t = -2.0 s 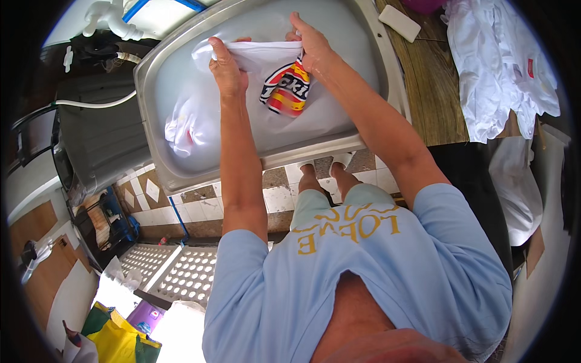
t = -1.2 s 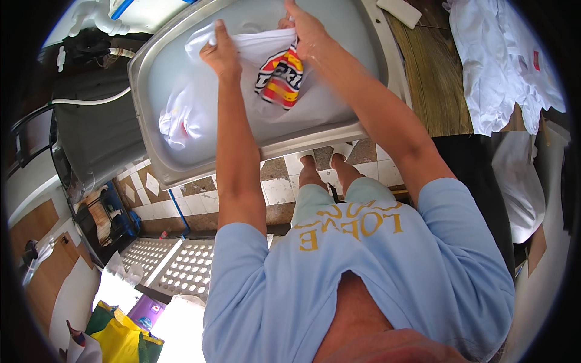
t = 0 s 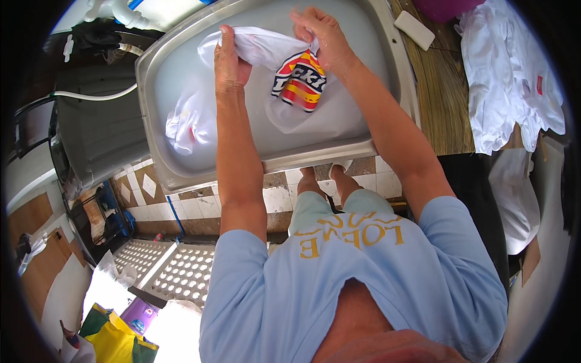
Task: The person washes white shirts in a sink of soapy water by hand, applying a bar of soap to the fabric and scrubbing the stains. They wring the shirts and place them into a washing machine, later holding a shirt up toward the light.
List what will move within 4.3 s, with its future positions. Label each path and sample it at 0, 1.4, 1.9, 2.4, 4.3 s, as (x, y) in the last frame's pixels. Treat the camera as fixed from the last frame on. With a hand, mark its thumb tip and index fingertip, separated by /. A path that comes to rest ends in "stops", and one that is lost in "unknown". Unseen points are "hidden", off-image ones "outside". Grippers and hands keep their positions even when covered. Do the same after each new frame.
white shirt with Dickies logo: (289, 73) (271, 67) (270, 70) (297, 77) (302, 96)
left hand: (222, 26)/(244, 28) (185, 45)/(208, 54) (180, 48)/(201, 54) (270, 31)/(264, 45) (293, 16)/(291, 34)
right hand: (297, 18)/(306, 28) (253, 117)/(253, 110) (251, 123)/(250, 118) (308, 30)/(322, 30) (297, 18)/(287, 29)

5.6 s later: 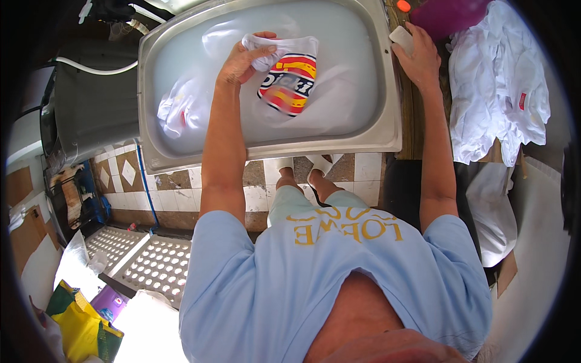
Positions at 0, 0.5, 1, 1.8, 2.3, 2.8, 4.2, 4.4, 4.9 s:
white shirt with Dickies logo: (287, 80) (288, 77) (289, 80) (298, 78) (296, 78) (290, 66) (303, 67) (296, 71) (291, 83)
white bar of soap: (402, 40) (418, 26) (316, 26) (306, 5) (398, 34) stops
left hand: (273, 44)/(274, 36) (267, 36)/(276, 30) (268, 32)/(284, 34) (257, 28)/(285, 24) (275, 28)/(289, 25) (241, 10)/(256, 15) (279, 30)/(270, 34) (283, 17)/(285, 24) (312, 11)/(306, 22)
right hand: (397, 40)/(404, 22) (408, 27)/(408, 14) (312, 15)/(308, 12) (296, 10)/(299, 7) (384, 31)/(387, 17) (316, 22)/(311, 28) (329, 11)/(324, 25) (320, 15)/(314, 26) (307, 14)/(291, 22)

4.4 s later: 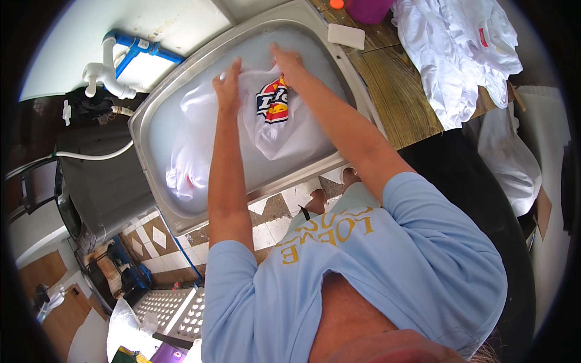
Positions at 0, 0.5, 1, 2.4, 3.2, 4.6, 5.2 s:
white shirt with Dickies logo: (272, 104) (271, 118) (282, 110) (268, 107) (268, 112) (269, 131) (256, 119)
left hand: (239, 60)/(244, 65) (260, 45)/(260, 57) (252, 39)/(265, 57) (213, 76)/(225, 83) (235, 87)/(234, 88) (266, 58)/(263, 72) (202, 69)/(211, 80)
right hand: (272, 43)/(271, 55) (258, 49)/(249, 61) (269, 49)/(271, 62) (261, 44)/(272, 54) (261, 68)/(267, 63) (252, 58)/(243, 72) (252, 55)/(246, 70)

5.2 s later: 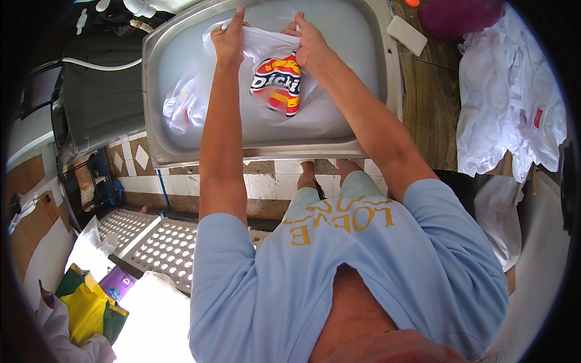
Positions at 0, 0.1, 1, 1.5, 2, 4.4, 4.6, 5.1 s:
white shirt with Dickies logo: (275, 77) (274, 79) (287, 55) (317, 67) (303, 56) (275, 85) (280, 72) (290, 60)
left hand: (238, 10)/(244, 24) (232, 9)/(246, 22) outside/(241, 9) (284, 56)/(276, 40) (236, 13)/(243, 22) unknown
right hand: (297, 13)/(284, 26) (294, 14)/(283, 26) outside (327, 19)/(322, 27) unknown

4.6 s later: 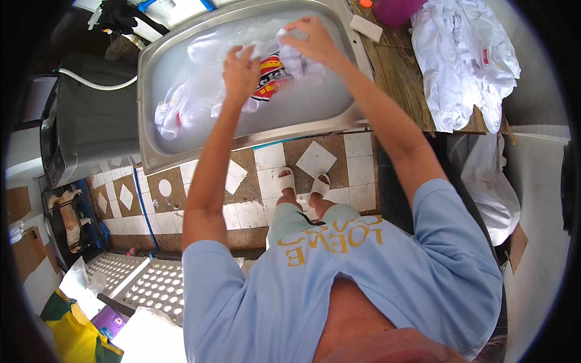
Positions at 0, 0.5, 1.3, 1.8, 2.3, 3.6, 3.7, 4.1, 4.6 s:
white shirt with Dickies logo: (271, 73) (276, 66) (263, 64) (277, 52) (273, 49) (278, 73) (286, 75) (275, 60) (284, 24)
left hand: (259, 59)/(252, 46) (274, 41)/(272, 37) (254, 21)/(235, 17) (279, 69)/(264, 47) (304, 43)/(291, 36) (268, 25)/(261, 17) (273, 32)/(264, 24) outside (280, 23)/(272, 15)
right hand: (288, 36)/(290, 23) (279, 33)/(273, 34) (295, 59)/(319, 38) (300, 44)/(295, 47) (302, 43)/(287, 42) (278, 31)/(291, 20) (284, 37)/(293, 24) (261, 1)/outside outside

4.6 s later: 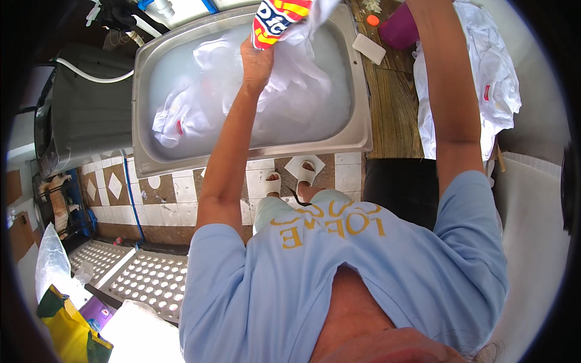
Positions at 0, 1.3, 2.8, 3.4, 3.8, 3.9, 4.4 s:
white shirt with Dickies logo: (283, 41) (286, 28) (277, 61) (276, 67) (123, 139) (102, 163) (86, 227)
left hand: (281, 35)/(273, 25) (264, 15)/(248, 1) (330, 84)/(334, 84) (316, 85)/(318, 85) (107, 161)/(110, 150) (101, 190)/(103, 178) (89, 256)/(94, 259)
right hand: outside (345, 23)/(307, 24) (245, 61)/(260, 64) (254, 72)/(262, 65) (96, 74)/(109, 76) (70, 117)/(78, 116) (83, 210)/(71, 193)

